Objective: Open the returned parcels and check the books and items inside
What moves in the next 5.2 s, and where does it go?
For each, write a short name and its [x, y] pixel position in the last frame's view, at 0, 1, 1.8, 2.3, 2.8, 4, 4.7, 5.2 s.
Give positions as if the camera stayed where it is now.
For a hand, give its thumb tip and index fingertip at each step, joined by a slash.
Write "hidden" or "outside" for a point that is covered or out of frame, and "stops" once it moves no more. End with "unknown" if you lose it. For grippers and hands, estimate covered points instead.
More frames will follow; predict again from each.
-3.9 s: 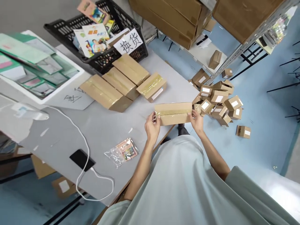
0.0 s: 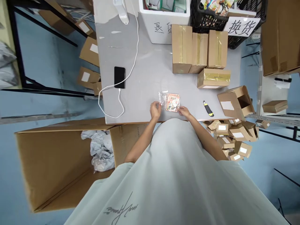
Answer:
small orange picture book: [172, 103] [173, 100] [180, 105] [183, 107] [195, 101] [186, 102] [184, 104] [184, 105]
clear plastic sleeve: [169, 102] [171, 99] [177, 104] [182, 106] [195, 99] [186, 103] stops
orange picture book in clear wrapper: hidden hidden hidden [174, 104] [173, 101] [169, 99] stops
left hand: [160, 104]/[160, 103] [178, 105]/[172, 103] [184, 110]/[181, 105] [190, 109]/[186, 107] [179, 109]/[179, 104] [190, 104]/[187, 104] [183, 109]/[183, 110] [175, 109]/[175, 109]
right hand: [177, 109]/[178, 108] [181, 107]/[180, 108] [183, 107]/[183, 110] [183, 113]/[183, 108] [197, 104]/[195, 105] [187, 109]/[188, 108] [193, 108]/[193, 110] [197, 106]/[198, 107]

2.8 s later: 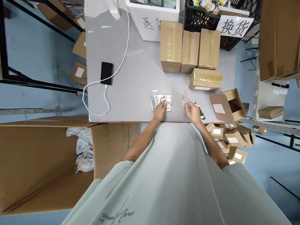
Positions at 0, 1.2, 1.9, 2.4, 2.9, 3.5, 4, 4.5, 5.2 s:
small orange picture book: [185, 103] [175, 104] [174, 106] [174, 107] [174, 106] [174, 106] [171, 104] [170, 106] [161, 115]
clear plastic sleeve: [185, 101] [175, 105] [175, 107] [175, 107] [172, 108] [174, 106] [173, 104] [175, 104] [183, 113]
orange picture book in clear wrapper: [162, 102] [155, 98] stops
left hand: [168, 110]/[169, 105] [177, 106]/[175, 106] [171, 111]/[172, 112] [163, 110]/[163, 110] unknown
right hand: [185, 106]/[184, 107] [175, 111]/[177, 110] [182, 110]/[182, 112] [187, 108]/[188, 110] [172, 108]/[177, 109] [179, 104]/[181, 107] [177, 107]/[182, 106] [186, 104]/[187, 108] [197, 103]/[198, 104]

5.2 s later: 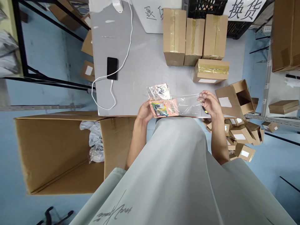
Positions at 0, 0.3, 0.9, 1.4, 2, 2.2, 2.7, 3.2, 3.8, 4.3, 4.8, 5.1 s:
small orange picture book: [164, 108] [163, 108] [155, 108] [146, 103] [131, 99] [130, 100] [139, 100] [155, 95] [159, 96] [158, 96] [157, 93] [155, 93]
clear plastic sleeve: [187, 105] [185, 105] [174, 107] [159, 102] [146, 97] [142, 98] [154, 98] [158, 98] [163, 99] [164, 99] [162, 100] [160, 101]
left hand: [153, 97]/[156, 101] [154, 98]/[156, 101] [145, 96]/[142, 102] [135, 89]/[132, 94] [117, 77]/[120, 90] [117, 78]/[120, 90] [132, 80]/[130, 89] [160, 94]/[156, 90] [162, 102]/[162, 94] [155, 101]/[158, 96] [158, 97]/[160, 94] [155, 99]/[152, 97]
right hand: [201, 94]/[203, 96] [197, 97]/[198, 97] [202, 93]/[200, 91] [166, 101]/[167, 103] [168, 86]/[170, 91] [144, 99]/[152, 98] [159, 91]/[168, 96] [152, 91]/[160, 96] [165, 97]/[167, 99] [174, 97]/[173, 98] [167, 99]/[165, 100] [160, 100]/[161, 103]

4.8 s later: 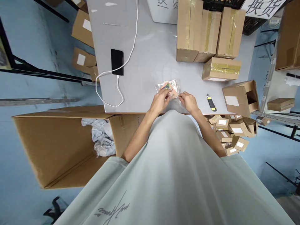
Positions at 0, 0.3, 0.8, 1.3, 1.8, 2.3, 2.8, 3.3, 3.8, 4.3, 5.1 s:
small orange picture book: [170, 91] [168, 92] [171, 98] [173, 100] [184, 93] [180, 94] [177, 97] [179, 94] [175, 99] [150, 92] [149, 89]
clear plastic sleeve: [174, 99] [172, 100] [171, 103] [176, 101] [179, 102] [176, 101] [179, 103] [179, 102] [190, 101] [206, 100] [197, 104]
left hand: [171, 96]/[172, 92] [168, 97]/[164, 95] [170, 98]/[167, 94] [165, 100]/[163, 91] [173, 103]/[176, 102] [174, 103]/[172, 103] [172, 101]/[171, 101] [170, 97]/[165, 93] [164, 98]/[160, 94] [138, 87]/[140, 84] [169, 95]/[171, 88]
right hand: [179, 98]/[177, 99] [174, 98]/[173, 101] [171, 98]/[174, 102] [186, 96]/[188, 99] [180, 98]/[182, 102] [177, 99]/[177, 101] [185, 95]/[185, 97] [189, 92]/[189, 97] [205, 93]/[202, 96] [226, 110]/[222, 111] [211, 113]/[212, 114]

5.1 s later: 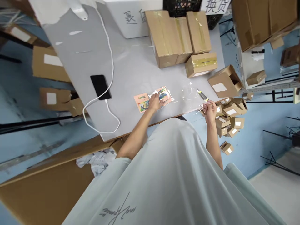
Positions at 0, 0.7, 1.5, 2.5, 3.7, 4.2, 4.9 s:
small cardboard box with white label: [225, 83] [225, 83] [225, 80] [224, 81] [229, 77] stops
clear plastic sleeve: [193, 98] [230, 96] [228, 84] hidden [235, 72] stops
orange picture book in clear wrapper: [164, 96] [164, 96] [164, 96] [164, 96] [161, 97] [172, 98] [189, 86]
left hand: [164, 100]/[162, 93] [227, 92]/[229, 91] [226, 85]/[226, 85] [228, 83]/[227, 78] [161, 107]/[158, 103] [160, 96]/[155, 93] [182, 86]/[176, 92]
right hand: [207, 102]/[208, 102] [228, 97]/[228, 91] [226, 86]/[221, 84] [235, 86]/[234, 81] [167, 99]/[168, 99] [180, 99]/[182, 101] [198, 87]/[193, 88]

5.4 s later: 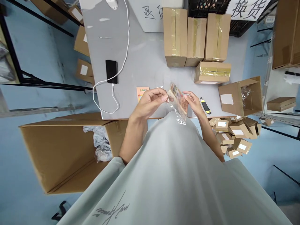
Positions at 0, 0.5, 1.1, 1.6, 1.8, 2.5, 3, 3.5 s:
orange picture book in clear wrapper: [178, 100] [172, 98] [175, 103] [176, 109] [175, 111] [176, 114] [176, 106] [174, 107]
left hand: [167, 97]/[163, 100] [149, 86]/[158, 92] [174, 93]/[171, 93] [176, 95]/[175, 98] [177, 95]/[176, 99] [178, 102]/[176, 103] [177, 102]/[174, 102] [170, 100]/[168, 102]
right hand: [184, 95]/[182, 93] [184, 95]/[182, 91] [180, 95]/[178, 93] [177, 99]/[175, 99] [178, 102]/[176, 102] [178, 104]/[176, 105] [176, 111]/[171, 110] [178, 110]/[175, 111]

